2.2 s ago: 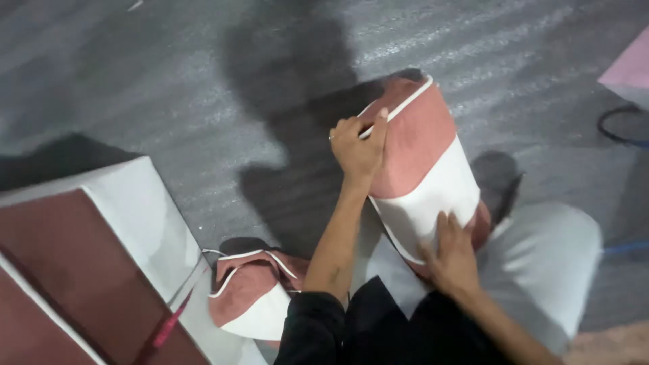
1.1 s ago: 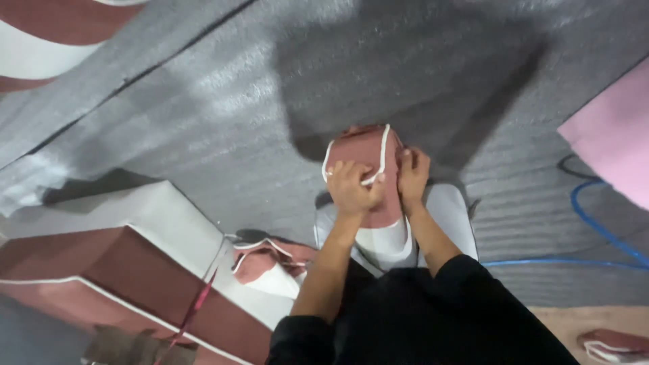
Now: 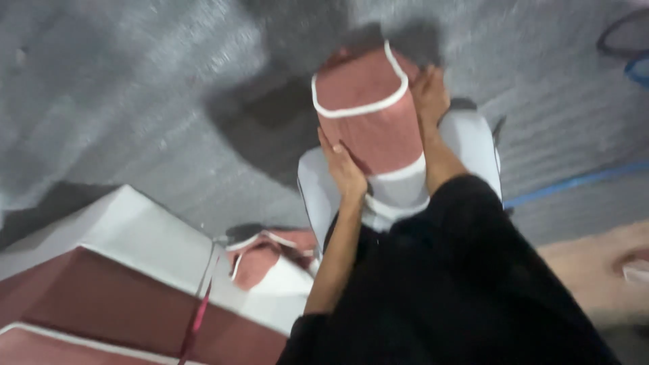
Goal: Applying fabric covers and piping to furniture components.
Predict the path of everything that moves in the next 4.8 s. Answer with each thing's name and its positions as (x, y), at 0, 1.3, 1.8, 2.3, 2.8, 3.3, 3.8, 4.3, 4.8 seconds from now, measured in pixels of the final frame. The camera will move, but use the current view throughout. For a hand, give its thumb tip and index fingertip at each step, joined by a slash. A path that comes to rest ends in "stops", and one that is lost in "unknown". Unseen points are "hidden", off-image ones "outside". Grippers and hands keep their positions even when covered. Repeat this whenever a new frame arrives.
rust and white striped padded block with white piping: (373, 132) (385, 152) (400, 162) (420, 172) (390, 160) (397, 144) (376, 137) (383, 136) (379, 149)
left hand: (336, 145)/(320, 131) (339, 132)/(335, 111) (350, 129)/(340, 115) (374, 174)/(359, 156) (325, 87)/(331, 94) (339, 96)/(342, 96) (325, 102)/(333, 110) (310, 108)/(320, 112) (303, 103)/(313, 107)
right hand: (428, 69)/(429, 76) (400, 160)/(403, 120) (410, 180)/(433, 153) (479, 127)/(455, 112) (445, 99)/(434, 90) (421, 59)/(403, 70) (372, 88)/(366, 87) (314, 121)/(311, 96) (326, 173)/(316, 153)

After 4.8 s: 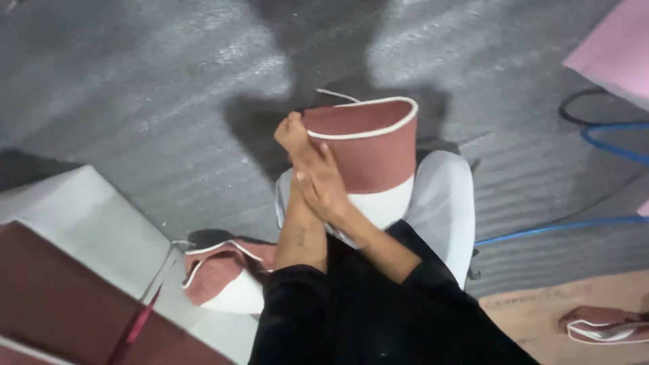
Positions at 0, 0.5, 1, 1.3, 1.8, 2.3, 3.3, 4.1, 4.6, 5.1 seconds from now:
rust and white striped padded block with white piping: (365, 167) (366, 180) (361, 194) (365, 180) (355, 177) (357, 186) (364, 182) (363, 191) (368, 181) (373, 160)
left hand: (299, 116)/(307, 121) (294, 105)/(303, 113) (311, 130)/(320, 126) (306, 110)/(314, 113) (301, 109)/(319, 127) (299, 110)/(315, 122) (294, 107)/(309, 123) (309, 125)/(309, 120) (315, 117)/(316, 116) (316, 145)/(330, 145)
right hand: (315, 177)/(309, 157) (333, 167)/(343, 137) (321, 180)/(321, 151) (328, 169)/(328, 140) (360, 132)/(354, 126) (290, 151)/(291, 138) (331, 165)/(340, 142) (350, 167)/(353, 148) (292, 174)/(290, 158) (429, 158)/(412, 134)

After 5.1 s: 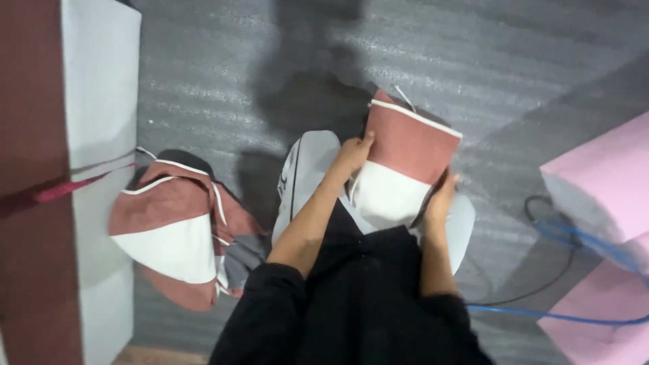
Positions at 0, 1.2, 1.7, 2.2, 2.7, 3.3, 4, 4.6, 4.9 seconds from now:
rust and white striped padded block with white piping: (403, 164) (390, 186) (392, 197) (403, 203) (363, 206) (365, 178) (366, 166) (369, 171) (372, 161)
left hand: (369, 127)/(366, 142) (359, 118)/(358, 134) (375, 145)/(360, 159) (459, 194)/(456, 164) (382, 145)/(359, 115) (388, 149)/(374, 116) (385, 140)/(372, 111) (392, 120)/(383, 117) (402, 115)/(392, 114)
right hand: (456, 174)/(442, 158) (397, 165)/(417, 144) (452, 174)/(453, 167) (380, 226)/(368, 216) (403, 207)/(408, 214) (409, 112)/(409, 125) (404, 151)/(396, 156) (401, 142)/(402, 150) (426, 115)/(407, 122)

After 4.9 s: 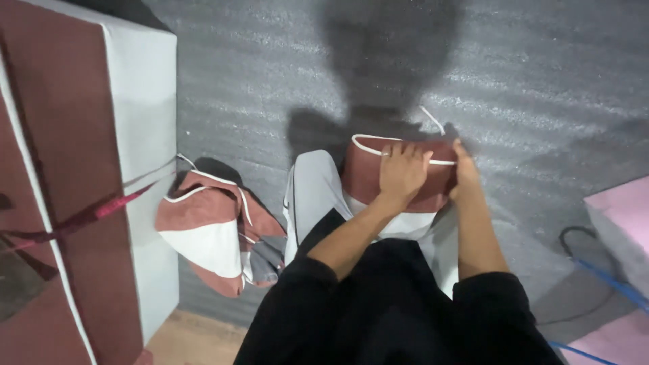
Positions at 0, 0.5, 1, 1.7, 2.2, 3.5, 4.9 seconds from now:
rust and white striped padded block with white piping: (398, 185) (393, 178) (389, 186) (394, 183) (389, 185) (416, 238) (397, 212)
left hand: (428, 153)/(419, 148) (444, 150)/(437, 137) (373, 129)/(378, 134) (453, 170)/(443, 143) (440, 181)/(441, 164) (381, 225)/(406, 202) (372, 167)/(375, 168)
right hand: (464, 135)/(443, 138) (434, 151)/(435, 155) (448, 141)/(446, 148) (468, 134)/(461, 144) (459, 155)/(445, 165) (488, 211)/(474, 204) (407, 240)/(445, 215)

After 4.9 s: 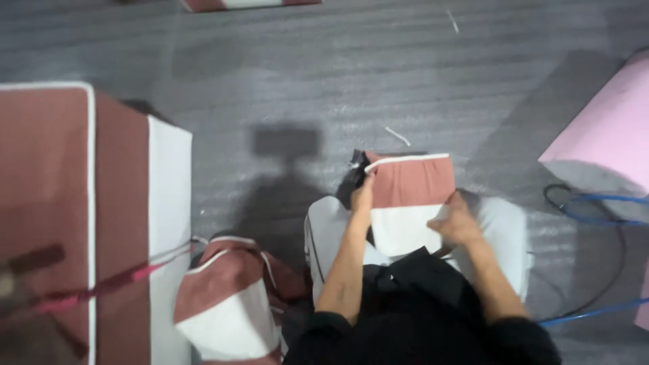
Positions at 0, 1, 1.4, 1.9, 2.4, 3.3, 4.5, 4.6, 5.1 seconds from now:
rust and white striped padded block with white piping: (409, 206) (411, 191) (409, 192) (408, 195) (411, 200) (408, 195) (405, 182) (404, 183) (404, 190)
left hand: (374, 176)/(376, 184) (350, 164)/(358, 176) (348, 162)/(357, 175) (356, 155)/(362, 170) (354, 171)/(358, 174) (352, 168)/(357, 173) (349, 160)/(353, 173) (349, 160)/(352, 173) (348, 164)/(349, 177)
right hand: (428, 221)/(446, 192) (430, 144)/(422, 149) (407, 158)/(396, 150) (402, 159)/(400, 146) (400, 161)/(394, 149) (410, 166)/(418, 141) (431, 137)/(429, 152) (428, 137)/(434, 152) (416, 158)/(430, 168)

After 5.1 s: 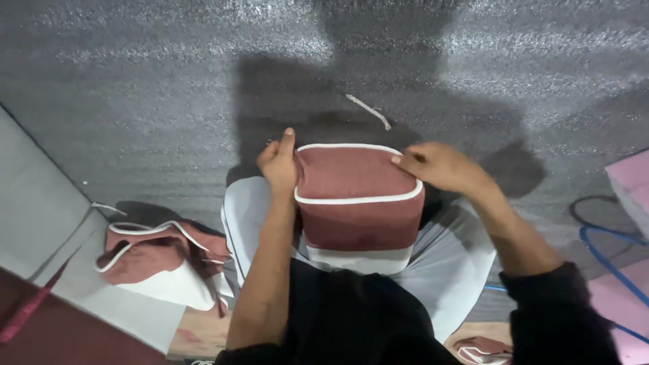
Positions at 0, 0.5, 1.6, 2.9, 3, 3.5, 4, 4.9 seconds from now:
rust and white striped padded block with white piping: (358, 210) (362, 209) (365, 219) (360, 253) (364, 250) (356, 265) (330, 249) (332, 214)
left hand: (288, 133)/(286, 160) (293, 132)/(294, 159) (310, 128)/(318, 135) (295, 164)/(320, 163) (318, 185)/(320, 167) (448, 321)/(457, 287) (251, 209)/(233, 187) (280, 172)/(256, 145)
right hand: (393, 160)/(413, 172) (414, 163)/(416, 177) (313, 253)/(355, 223) (340, 242)/(382, 233) (378, 245)/(438, 237) (367, 294)/(359, 274) (355, 253)/(392, 241) (408, 138)/(398, 138)

